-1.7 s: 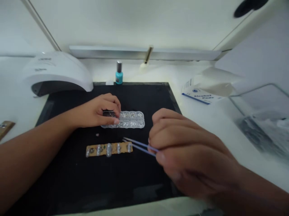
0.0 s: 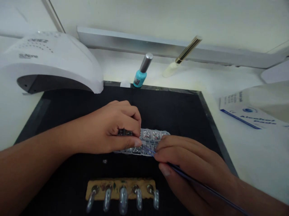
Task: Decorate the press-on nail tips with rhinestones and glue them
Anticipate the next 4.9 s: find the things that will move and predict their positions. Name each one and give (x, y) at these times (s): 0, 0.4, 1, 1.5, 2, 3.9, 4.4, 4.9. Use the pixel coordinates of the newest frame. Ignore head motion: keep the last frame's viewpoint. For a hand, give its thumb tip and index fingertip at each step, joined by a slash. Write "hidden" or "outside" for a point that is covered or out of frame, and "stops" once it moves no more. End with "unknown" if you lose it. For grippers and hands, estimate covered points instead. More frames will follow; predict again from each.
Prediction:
purple tweezers: (199, 185) (202, 191) hidden hidden hidden hidden hidden hidden
left hand: (141, 142)/(135, 145) (141, 141)/(135, 144) (122, 130)/(130, 126) (57, 205)/outside (83, 205)/(80, 192) (80, 200)/(89, 198) (73, 204)/(76, 203) (77, 202)/(88, 201)
right hand: (162, 159)/(155, 166) (167, 166)/(160, 174) unknown

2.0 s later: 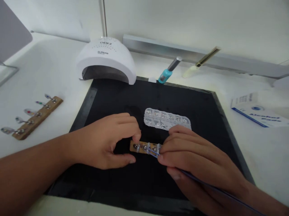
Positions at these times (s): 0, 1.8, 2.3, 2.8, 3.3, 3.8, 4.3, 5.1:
purple tweezers: (210, 187) (221, 171) (236, 158) (242, 156) (240, 155) (242, 155) stops
left hand: (135, 156)/(136, 145) (133, 152)/(140, 151) (132, 152)/(138, 148) (132, 152)/(142, 151) (133, 151)/(141, 150) (132, 151)/(140, 148) (132, 152)/(140, 152) (133, 152)/(141, 150)
right hand: (169, 162)/(159, 164) (193, 158)/(186, 161) (199, 145)/(196, 144) (195, 139)/(194, 139) (200, 144)/(201, 141) stops

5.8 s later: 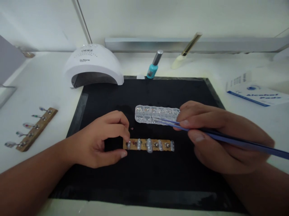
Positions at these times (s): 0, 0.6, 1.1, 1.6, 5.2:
purple tweezers: (221, 137) (235, 141) (234, 140) (233, 141) (227, 110)
wooden stand with nail tips: (28, 55) (28, 55) (28, 55) (28, 55) (46, 58)
left hand: (124, 149)/(129, 145) (126, 149)/(134, 146) (125, 148)/(133, 144) (125, 144)/(132, 147) (60, 67)/(54, 64)
right hand: (185, 131)/(179, 127) (186, 133)/(183, 127) (187, 132)/(183, 129) (186, 132)/(182, 128) (212, 109)/(202, 105)

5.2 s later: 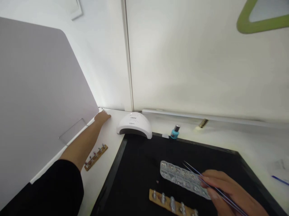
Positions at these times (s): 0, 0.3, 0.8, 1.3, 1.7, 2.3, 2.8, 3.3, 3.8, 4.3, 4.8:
purple tweezers: (219, 191) (224, 198) outside outside outside outside outside (231, 186) (228, 186) (227, 191) (242, 204)
wooden stand with nail tips: (103, 110) (105, 115) (110, 158) (120, 142) (123, 139) (128, 135) (131, 133) hidden hidden hidden hidden
left hand: (108, 117)/(106, 115) (104, 118)/(101, 116) (101, 169)/(98, 165) (119, 149)/(116, 145) (127, 137)/(124, 133) (131, 138)/(128, 134) (132, 137)/(128, 133) (143, 130)/(142, 126) (138, 125)/(137, 118) (142, 125)/(141, 120) (175, 186)/(177, 181)
right hand: (211, 187)/(201, 181) (208, 188)/(200, 183) (204, 203)/(198, 188) (200, 202)/(196, 190) (200, 206)/(194, 189) (200, 209)/(194, 190) (200, 209)/(193, 189) (200, 171)/(195, 157) (203, 173)/(196, 161) (200, 175)/(193, 161) (214, 189)/(206, 189)

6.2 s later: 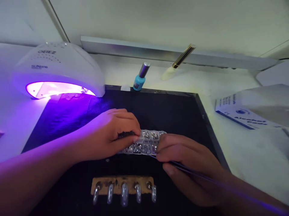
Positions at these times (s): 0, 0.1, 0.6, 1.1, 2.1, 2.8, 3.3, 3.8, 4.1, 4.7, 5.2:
purple tweezers: (210, 180) (200, 174) (188, 172) (188, 171) (188, 172) (187, 173) (215, 196) (227, 192) (212, 180) (195, 180) (188, 177)
left hand: (138, 135)/(139, 139) (138, 135)/(140, 139) (139, 135)/(140, 140) (139, 135)/(140, 140) (139, 135)/(141, 140) (139, 135)/(140, 140) (137, 136)/(139, 140) (135, 139)/(136, 139) (137, 139)/(137, 140) (138, 140)/(139, 145) (139, 140)/(139, 146)
right hand: (162, 161)/(158, 164) (160, 158)/(155, 160) (159, 162)/(155, 165) (157, 158)/(153, 161) (158, 156)/(153, 159) (158, 159)/(153, 162) (167, 171)/(162, 177) (173, 168)/(169, 174) (169, 160)/(164, 164) (160, 160)/(154, 166) (158, 160)/(153, 165)

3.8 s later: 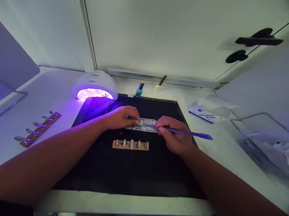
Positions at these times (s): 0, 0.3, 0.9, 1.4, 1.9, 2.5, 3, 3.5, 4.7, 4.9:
purple tweezers: (178, 131) (175, 131) (168, 132) (165, 132) stops
right hand: (158, 129)/(156, 130) (157, 128)/(155, 129) (153, 130)/(150, 130) (152, 130)/(149, 131) (152, 130)/(150, 132) (151, 131)/(149, 133) stops

